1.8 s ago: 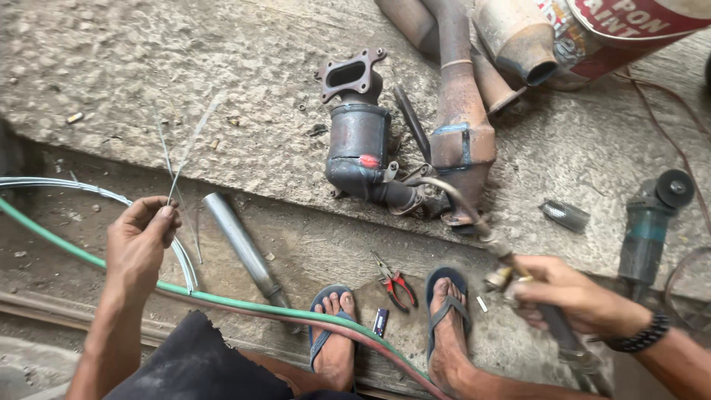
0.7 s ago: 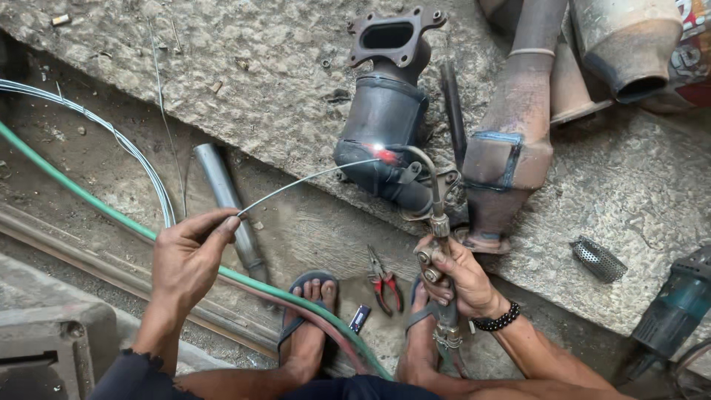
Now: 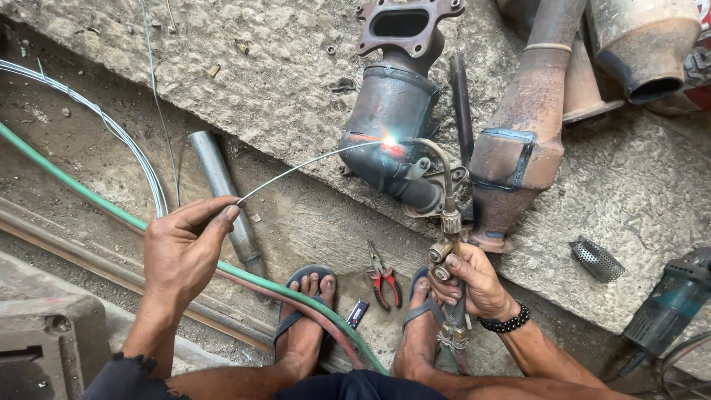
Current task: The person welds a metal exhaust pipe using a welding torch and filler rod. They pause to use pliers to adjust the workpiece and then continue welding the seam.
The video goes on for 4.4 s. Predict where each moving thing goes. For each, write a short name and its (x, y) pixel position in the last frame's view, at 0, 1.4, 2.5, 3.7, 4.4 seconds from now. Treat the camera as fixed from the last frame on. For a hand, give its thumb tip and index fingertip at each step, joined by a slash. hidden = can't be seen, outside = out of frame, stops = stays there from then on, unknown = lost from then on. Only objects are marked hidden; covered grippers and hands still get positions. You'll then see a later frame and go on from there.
right hand: (447, 255)/(433, 263) (450, 255)/(431, 246) stops

